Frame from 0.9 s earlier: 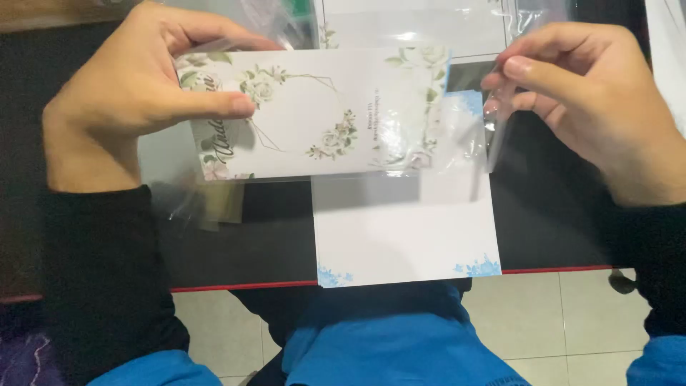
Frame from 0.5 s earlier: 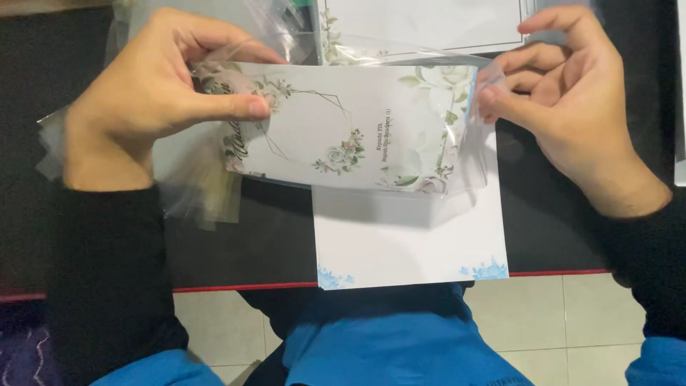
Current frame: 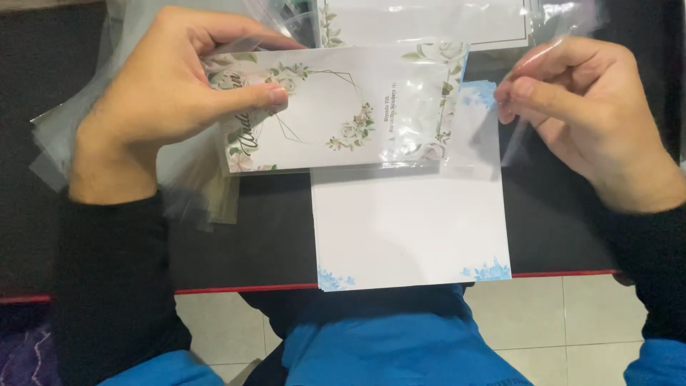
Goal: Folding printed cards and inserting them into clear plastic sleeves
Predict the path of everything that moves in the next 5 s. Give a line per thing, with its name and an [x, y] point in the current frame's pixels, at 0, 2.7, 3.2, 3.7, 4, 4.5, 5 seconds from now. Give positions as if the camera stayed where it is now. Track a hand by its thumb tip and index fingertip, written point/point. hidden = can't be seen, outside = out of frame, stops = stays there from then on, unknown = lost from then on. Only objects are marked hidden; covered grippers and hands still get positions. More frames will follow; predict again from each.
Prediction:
floral invitation card: [338, 107] hidden hidden [478, 154] [437, 146] [456, 153] [457, 182]

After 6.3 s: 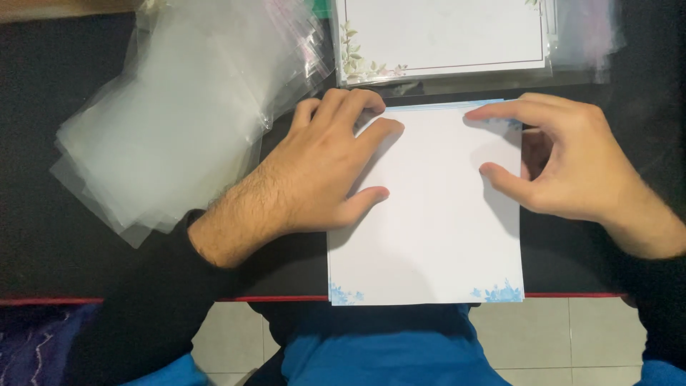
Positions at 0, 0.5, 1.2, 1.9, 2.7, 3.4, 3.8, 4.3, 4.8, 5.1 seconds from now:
left hand: [382, 197]/[392, 130] [380, 189]/[396, 126] [400, 194]/[393, 117] [416, 240]/[430, 153] [423, 313]/[471, 201] [438, 315]/[459, 180] [422, 267]/[422, 141] [357, 279]/[437, 205] [384, 197]/[371, 121] [372, 196]/[365, 126]
right hand: [488, 166]/[471, 121] [459, 197]/[459, 137] [453, 217]/[446, 132] [451, 215]/[444, 134] [459, 208]/[444, 132] [462, 197]/[448, 123] [461, 197]/[448, 120] [463, 196]/[452, 118] [466, 194]/[456, 123] [488, 269]/[506, 169]

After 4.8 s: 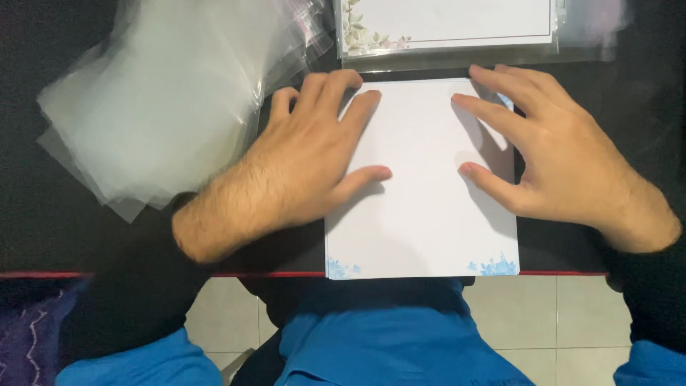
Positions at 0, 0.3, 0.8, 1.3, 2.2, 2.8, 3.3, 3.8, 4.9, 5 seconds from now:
left hand: [384, 173]/[372, 94] [371, 173]/[365, 100] [371, 166]/[367, 100] [379, 183]/[364, 105] [410, 179]/[432, 122] [419, 173]/[420, 96] [417, 177]/[421, 136] [435, 210]/[430, 121] [416, 164]/[437, 102] [416, 165]/[436, 102]
right hand: [467, 171]/[459, 97] [485, 245]/[507, 146] [488, 289]/[517, 199] [493, 292]/[508, 208] [418, 246]/[410, 183] [423, 304]/[408, 244] [398, 283]/[406, 250] [403, 282]/[413, 273] [423, 325]/[416, 248] [426, 318]/[418, 250]

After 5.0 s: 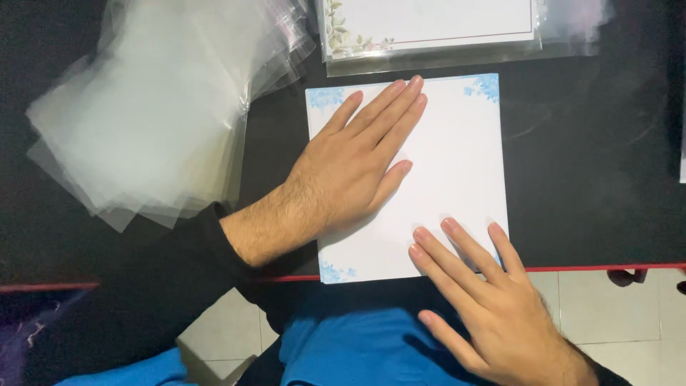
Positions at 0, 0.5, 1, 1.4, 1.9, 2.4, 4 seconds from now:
floral invitation card: [429, 24] [429, 24] [429, 24] [429, 24] [386, 71] [324, 126] [339, 115]
clear plastic sleeve: [445, 26] [445, 26] [445, 26] [445, 26] [426, 63] [351, 125] [368, 115]
left hand: [407, 162]/[423, 99] [425, 217]/[450, 181] [380, 73]/[398, 42] [356, 35]/[370, 54] outside/[251, 3] [273, 121]/[272, 67] [271, 88]/[270, 81]
right hand: [421, 317]/[410, 247] [420, 287]/[412, 251] [417, 285]/[412, 252] [406, 280]/[415, 254] [576, 172]/outside [479, 85]/[470, 81] [528, 91]/[484, 83]

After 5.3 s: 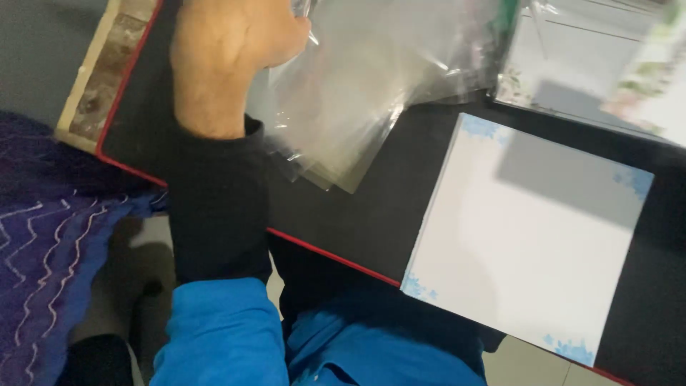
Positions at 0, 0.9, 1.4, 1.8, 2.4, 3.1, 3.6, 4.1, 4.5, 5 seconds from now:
floral invitation card: hidden hidden [591, 204] [621, 228] [561, 253] [537, 252] [534, 247] [530, 245] [523, 241] [521, 239]
left hand: [315, 54]/[315, 44] [526, 146]/[532, 90] [504, 219]/[608, 129] [575, 186]/[615, 182] [517, 199]/[518, 225] [472, 244]/[525, 160] [448, 298]/[540, 170] [440, 295]/[528, 176] [441, 289]/[532, 174] [448, 282]/[533, 170]

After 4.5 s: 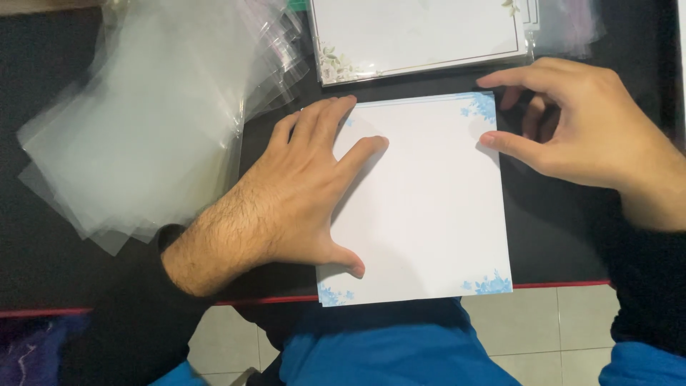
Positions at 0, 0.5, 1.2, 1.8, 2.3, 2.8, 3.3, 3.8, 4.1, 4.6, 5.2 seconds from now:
left hand: [358, 280]/[380, 141] [360, 271]/[377, 137] [369, 220]/[372, 129] [374, 224]/[366, 122] [340, 311]/[337, 229] [332, 311]/[335, 258] [369, 151]/[376, 99] [384, 144]/[386, 98] [410, 235]/[401, 147] [412, 294]/[377, 177] [353, 228]/[317, 164]
right hand: [487, 150]/[484, 87] [483, 138]/[481, 90] [466, 173]/[474, 81] [474, 321]/[464, 190] [491, 303]/[485, 187] [489, 307]/[478, 197] [487, 305]/[487, 208] [487, 305]/[488, 210] [488, 306]/[480, 218] [492, 317]/[491, 208] [483, 221]/[514, 128]

